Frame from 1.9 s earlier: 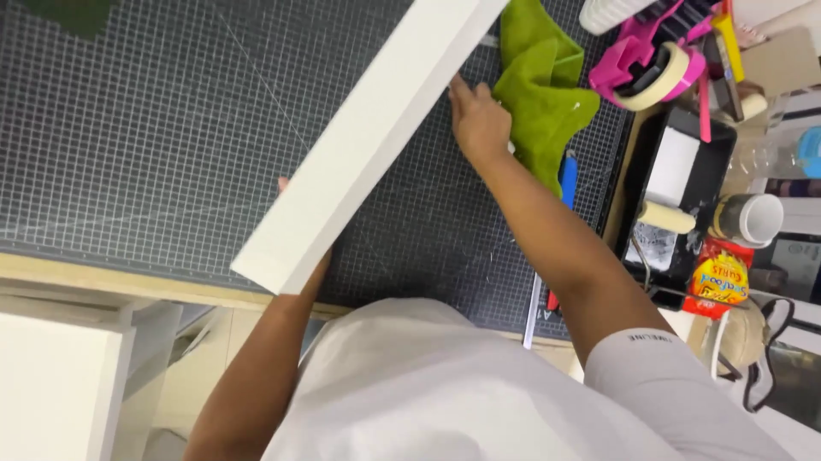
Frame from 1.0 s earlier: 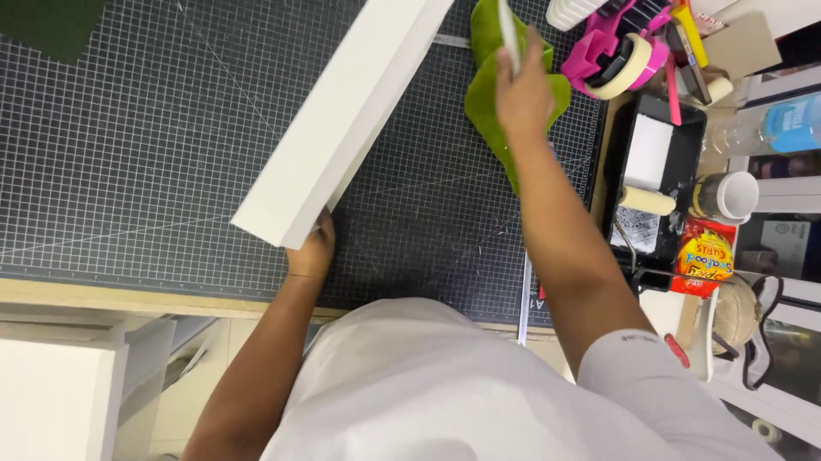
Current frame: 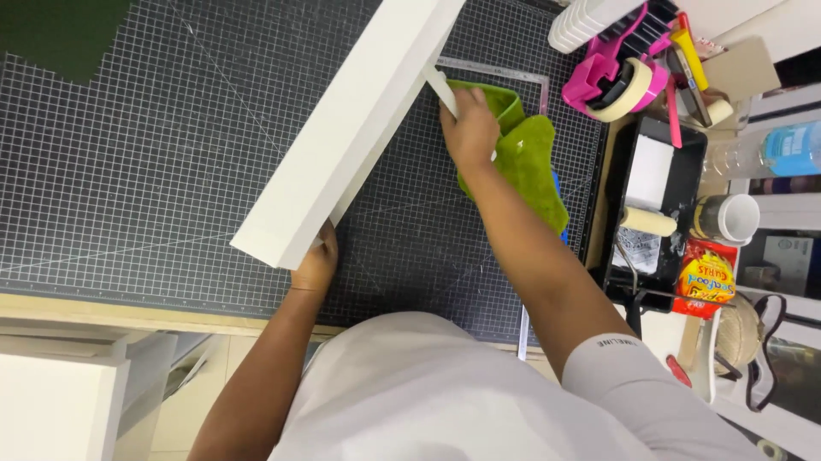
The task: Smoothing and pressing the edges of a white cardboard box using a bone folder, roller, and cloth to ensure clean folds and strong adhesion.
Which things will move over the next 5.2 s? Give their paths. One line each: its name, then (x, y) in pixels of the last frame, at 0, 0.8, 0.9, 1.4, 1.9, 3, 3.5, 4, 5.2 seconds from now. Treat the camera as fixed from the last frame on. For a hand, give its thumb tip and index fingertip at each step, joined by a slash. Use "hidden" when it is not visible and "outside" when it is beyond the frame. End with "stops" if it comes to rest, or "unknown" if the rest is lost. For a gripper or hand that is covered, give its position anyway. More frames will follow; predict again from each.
white cardboard box: (353, 131) (364, 137) (379, 147) (364, 136) (365, 147) (366, 146) (363, 145) (343, 153) (372, 131)
white bone folder: (455, 109) (451, 98) (454, 105) (496, 109) (456, 160) (441, 179) (448, 168) (465, 123) (417, 183)
green cloth: (520, 156) (509, 123) (510, 133) (565, 143) (543, 136) stops
left hand: (312, 218)/(309, 212) (329, 186)/(319, 178) (326, 195)/(315, 187) (328, 206)/(315, 195) (324, 191)/(309, 179) (322, 206)/(299, 188) (330, 192)/(305, 170) (330, 214)/(303, 188) (325, 223)/(292, 197)
right hand: (442, 101)/(448, 105) (411, 102)/(402, 90) (414, 105)/(406, 94) (495, 95)/(491, 80) (436, 151)/(429, 127) (415, 172)/(410, 158) (425, 160)/(419, 133) (447, 114)/(444, 88) (402, 187)/(397, 165)

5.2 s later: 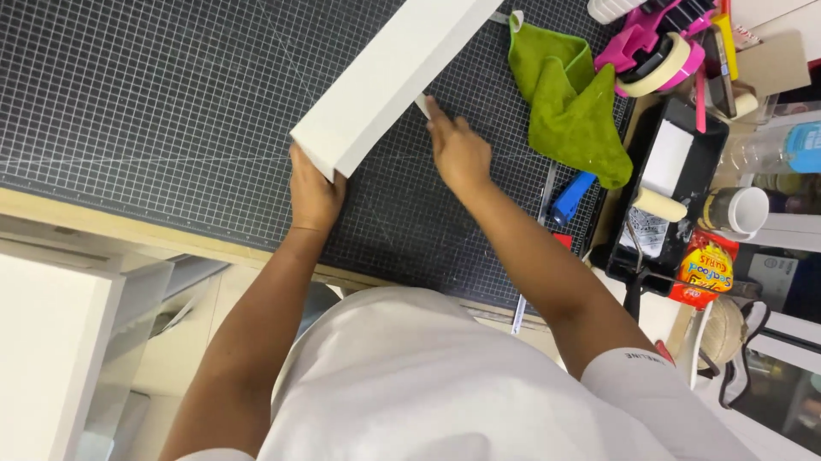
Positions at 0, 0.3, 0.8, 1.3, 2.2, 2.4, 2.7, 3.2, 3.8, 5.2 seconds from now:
white cardboard box: (398, 70) (384, 75) (381, 76) (386, 75) (381, 79) (381, 73) (377, 71) (383, 71) (384, 71) (396, 63)
white bone folder: (439, 131) (429, 132) (414, 162) (419, 179) (415, 170) (412, 164) (393, 172) (395, 170) (439, 115) (483, 59)
right hand: (423, 132)/(420, 109) (415, 140)/(413, 120) (396, 166)/(391, 142) (403, 174)/(394, 151) (399, 166)/(396, 138) (404, 164)/(399, 138) (392, 175)/(384, 147) (395, 168)/(391, 139) (428, 129)/(425, 112) (472, 53)/(469, 37)

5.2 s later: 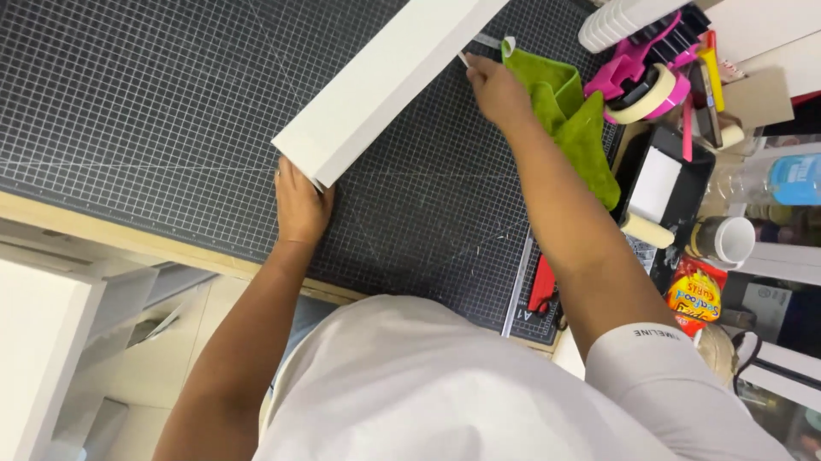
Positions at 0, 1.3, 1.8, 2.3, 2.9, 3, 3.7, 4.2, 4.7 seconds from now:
white cardboard box: (391, 77) (355, 103) (371, 107) (371, 98) (375, 101) (372, 97) (383, 95) (387, 101) (257, 67)
white bone folder: (478, 77) (391, 200) (383, 216) (426, 172) (422, 180) (436, 142) hidden hidden (385, 194)
left hand: (325, 174)/(304, 140) (324, 169)/(321, 127) (329, 176)/(313, 107) (329, 179)/(306, 100) (323, 178)/(314, 109) (322, 178)/(314, 107) (328, 172)/(306, 103) (326, 176)/(304, 105) (259, 144)/(251, 146)
right hand: (468, 71)/(465, 55) (360, 202)/(354, 177) (361, 199)/(346, 185) (398, 161)/(390, 154) (392, 167)/(392, 161) (415, 133)/(417, 122) (438, 117)/(441, 122) (470, 97)/(463, 106) (382, 206)/(373, 179)

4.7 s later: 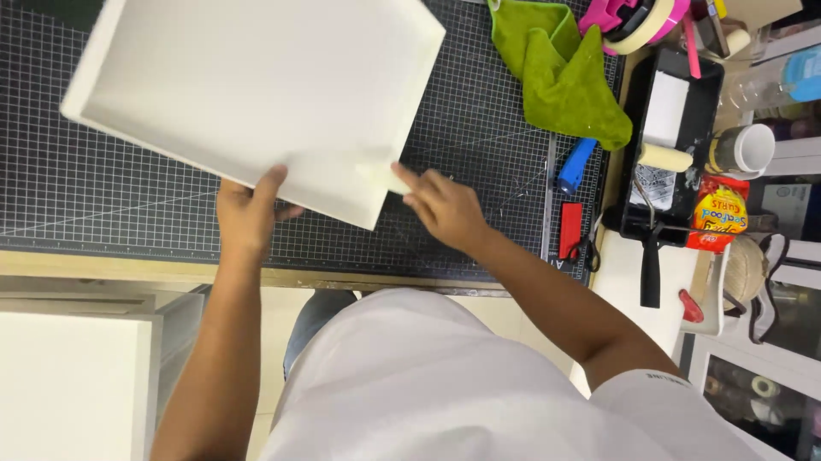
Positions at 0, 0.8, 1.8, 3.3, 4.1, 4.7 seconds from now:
white cardboard box: (263, 90) (289, 92) (290, 111) (321, 117) (328, 134) (327, 126)
white bone folder: (408, 186) (465, 36) (391, 248) (477, 213) (474, 170) (486, 166)
left hand: (283, 164)/(272, 167) (324, 194)/(313, 148) (326, 189)/(307, 138) (452, 167)/(452, 155) (400, 253)/(400, 216) (413, 205)/(428, 174)
right hand: (407, 198)/(393, 173) (467, 51)/(466, 20) (407, 247)/(389, 229) (485, 200)/(487, 186) (489, 157)/(483, 147) (494, 154)/(490, 140)

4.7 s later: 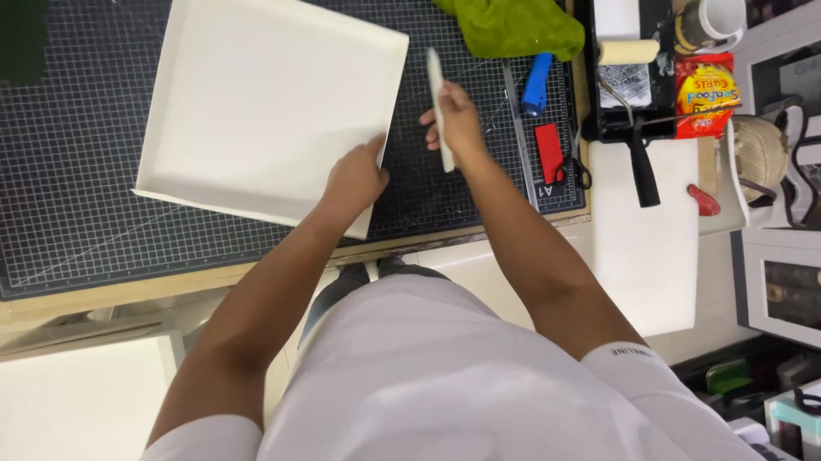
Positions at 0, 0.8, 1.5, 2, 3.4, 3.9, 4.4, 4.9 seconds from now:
white cardboard box: (272, 113) (295, 88) (293, 86) (293, 88) (255, 65) (255, 63) (260, 67) (277, 81)
white bone folder: (440, 110) (454, 158) (490, 104) (463, 96) (418, 173) (472, 160) (480, 166) (480, 166)
left hand: (378, 167)/(385, 135) (390, 164)/(386, 158) (392, 162)/(384, 160) (393, 163)/(386, 162) (404, 118)/(384, 81) (377, 94)/(377, 78) (392, 48)/(369, 6) (409, 67)/(397, 25)
right hand: (441, 95)/(437, 84) (445, 158)/(446, 132) (476, 97)/(483, 75) (465, 90)/(462, 86) (419, 177)/(425, 161) (462, 163)/(477, 141) (392, 108)/(411, 95) (416, 127)/(420, 133)

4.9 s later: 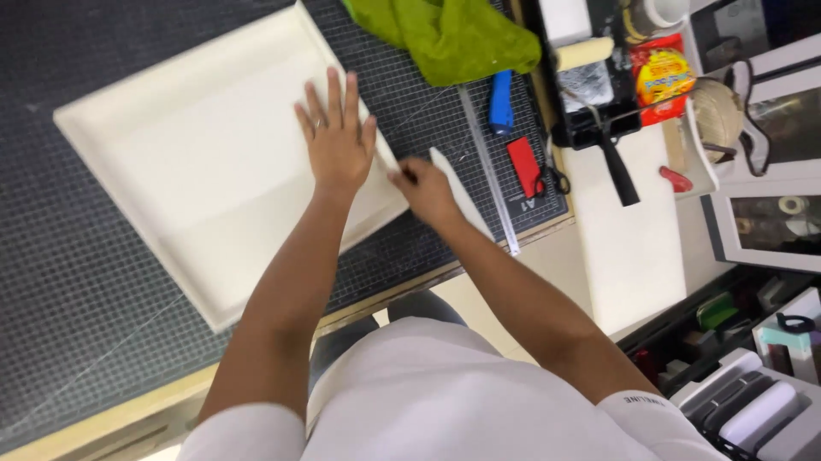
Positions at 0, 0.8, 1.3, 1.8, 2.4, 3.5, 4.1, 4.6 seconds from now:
white cardboard box: (237, 160) (261, 202) (258, 210) (266, 203) (271, 205) (261, 208) stops
small paint roller with black handle: (593, 113) (603, 131) (597, 98) (468, 175) (367, 128) (374, 144) (406, 189) (436, 222)
left hand: (373, 117)/(351, 77) (380, 130)/(352, 90) (380, 132)/(352, 91) (364, 110)/(346, 66) outside outside (379, 42)/(349, 75) (423, 113)/(396, 124)
right hand: (392, 175)/(396, 178) (624, 180)/(626, 153) (610, 146)/(614, 117) (517, 235)/(513, 204) (407, 188)/(398, 154) (425, 206)/(411, 169) (460, 248)/(451, 217) (490, 282)/(482, 250)

